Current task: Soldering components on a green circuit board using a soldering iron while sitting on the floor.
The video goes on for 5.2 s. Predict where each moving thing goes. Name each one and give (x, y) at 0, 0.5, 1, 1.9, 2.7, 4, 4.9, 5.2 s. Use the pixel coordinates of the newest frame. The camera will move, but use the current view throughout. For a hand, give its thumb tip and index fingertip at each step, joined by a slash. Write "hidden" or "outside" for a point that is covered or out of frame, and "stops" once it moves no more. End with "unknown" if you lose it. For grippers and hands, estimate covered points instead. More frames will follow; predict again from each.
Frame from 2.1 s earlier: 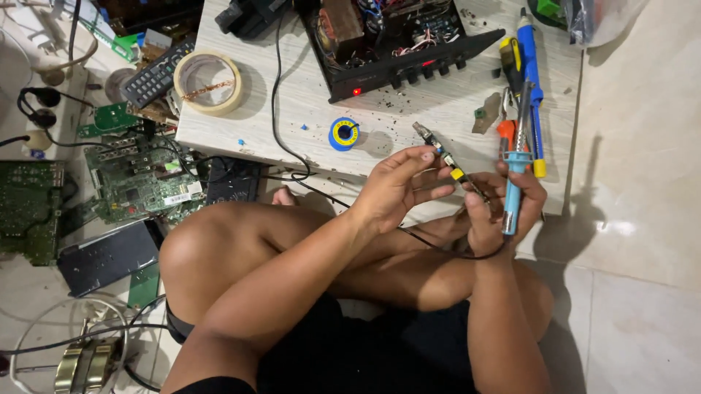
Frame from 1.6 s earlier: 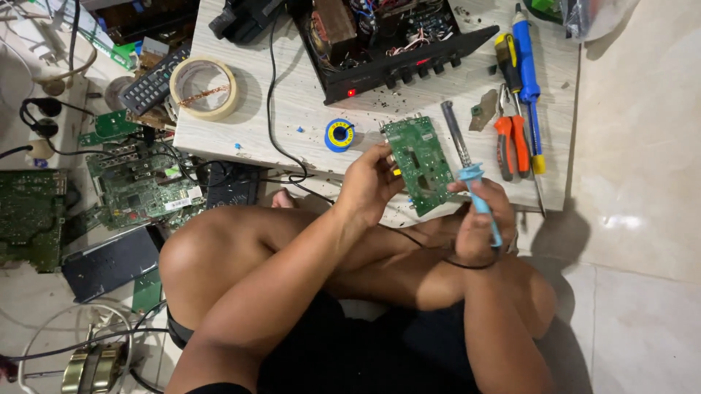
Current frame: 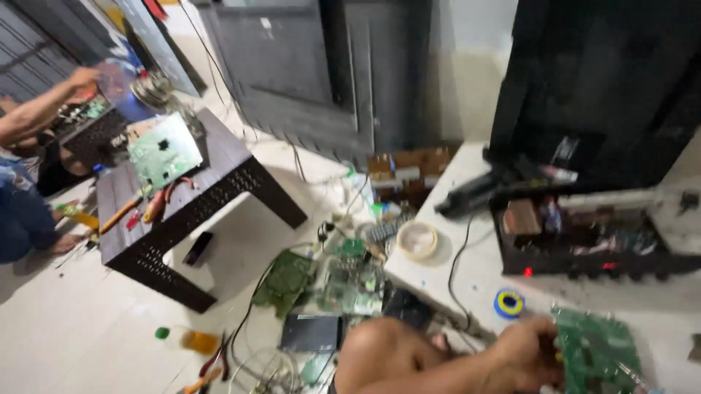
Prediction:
green circuit board with cut-out holes: (598, 352) (601, 351) (595, 358) (603, 363) (612, 363) stops
light blue soldering iron: hidden hidden (676, 382) outside outside outside outside outside
blue and yellow solder wire spool: (509, 303) (509, 303) (509, 303) (509, 303) (509, 303) outside (606, 391) (602, 393)
left hand: (559, 334)/(552, 340) (558, 323)/(554, 326) (554, 331)/(540, 332) (556, 331)/(563, 334) (556, 343)/(549, 312) outside outside/(620, 371) outside/(614, 368)

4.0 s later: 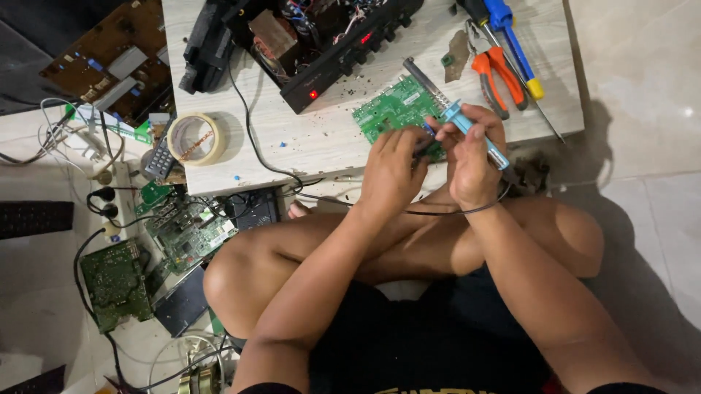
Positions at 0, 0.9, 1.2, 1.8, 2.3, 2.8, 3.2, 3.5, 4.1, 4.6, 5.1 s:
light blue soldering iron: (453, 114) (460, 122) (457, 123) (464, 121) (462, 120) (452, 120) (454, 124) (439, 139) (429, 140) stops
blue and yellow solder wire spool: (425, 134) (400, 148) (398, 152) (404, 158) (402, 167) (354, 146) (337, 138) stops
left hand: (429, 159)/(427, 137) (421, 163)/(398, 126) (419, 167)/(392, 128) (419, 174)/(410, 134) (398, 168)/(410, 142) (363, 151)/(353, 125) (341, 139)/(327, 122) (343, 134)/(326, 121) stops
right hand: (481, 128)/(467, 110) (438, 151)/(455, 135) (430, 163)/(454, 137) (441, 160)/(459, 137) (441, 156)/(464, 143) (449, 131)/(456, 128) (465, 127)/(471, 122) (449, 141)/(455, 134) (438, 139)/(446, 134) stops

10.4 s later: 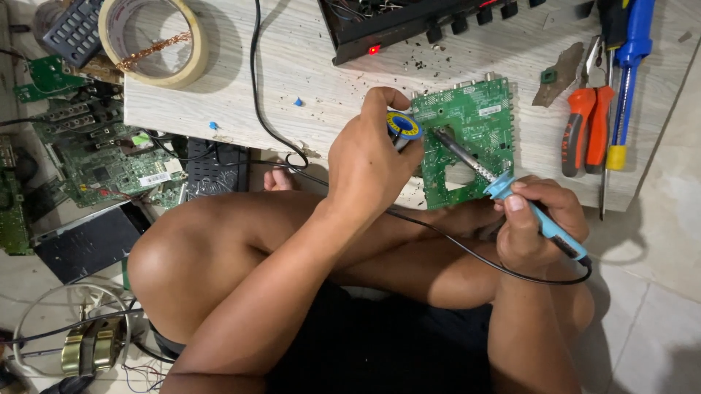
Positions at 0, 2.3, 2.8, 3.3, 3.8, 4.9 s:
green circuit board with cut-out holes: (463, 141) (481, 178) (496, 169) (500, 169) (490, 169) (470, 157)
light blue soldering iron: (502, 187) (460, 177) (544, 213) (561, 218) (548, 215) (534, 190)
blue and yellow solder wire spool: (403, 128) hidden (349, 118) stops
left hand: (415, 141)/(398, 108) (397, 151)/(382, 149) (458, 146)/(454, 135) (477, 160)/(471, 132) (449, 132)/(455, 125) (432, 126)/(440, 122)
right hand: (516, 197)/(520, 191) (452, 203)/(464, 187) (479, 223)/(522, 220) (488, 223)/(538, 225) (480, 222)/(527, 223) (557, 199)/(553, 185)

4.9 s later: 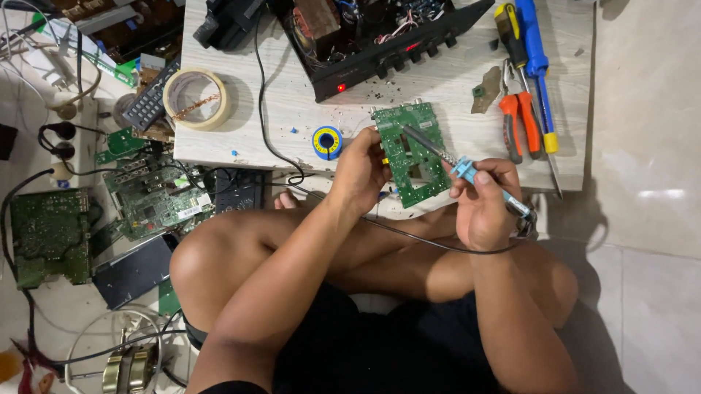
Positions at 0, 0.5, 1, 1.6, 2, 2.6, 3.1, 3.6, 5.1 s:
right hand: (480, 172)/(478, 165) (475, 171)/(474, 165) (472, 169)/(471, 164) (474, 167)/(471, 161) (471, 168)/(469, 162) (488, 168)/(485, 162) stops

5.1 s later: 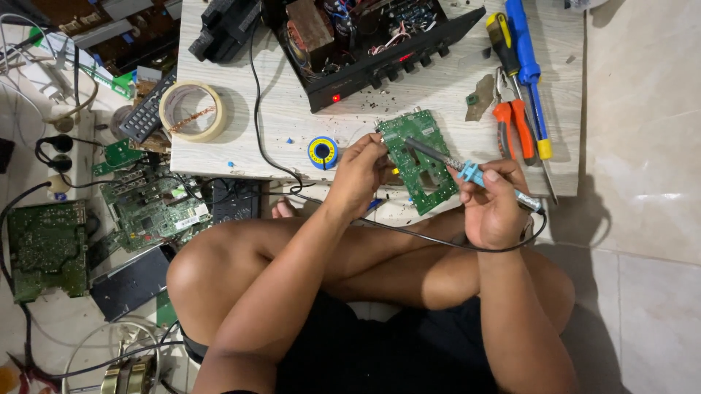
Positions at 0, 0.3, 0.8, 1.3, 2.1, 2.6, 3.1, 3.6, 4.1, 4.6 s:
green circuit board with cut-out holes: (419, 161) (419, 161) (420, 160) (419, 160) (419, 161) (419, 161) (418, 162) (418, 152) (422, 145) (422, 145)
light blue soldering iron: (470, 172) (466, 173) (465, 172) (465, 172) (472, 175) (470, 176) (469, 176) (494, 167) (542, 174) (541, 183)
left hand: (382, 149)/(388, 147) (382, 150)/(386, 147) (381, 150)/(385, 146) (383, 150)/(384, 147) (383, 149)/(385, 146) (383, 151)/(385, 146) (385, 150)/(388, 147) (367, 148)/(371, 146) (368, 151)/(370, 151) (315, 137)/(316, 134)
right hand: (486, 173)/(482, 168) (480, 172)/(479, 169) (479, 173)/(478, 170) (479, 172)/(478, 170) (489, 175)/(486, 172) (486, 174)/(483, 172) (485, 175)/(483, 172) (511, 168)/(509, 165) (555, 187)/(562, 183) (550, 198)/(557, 192)

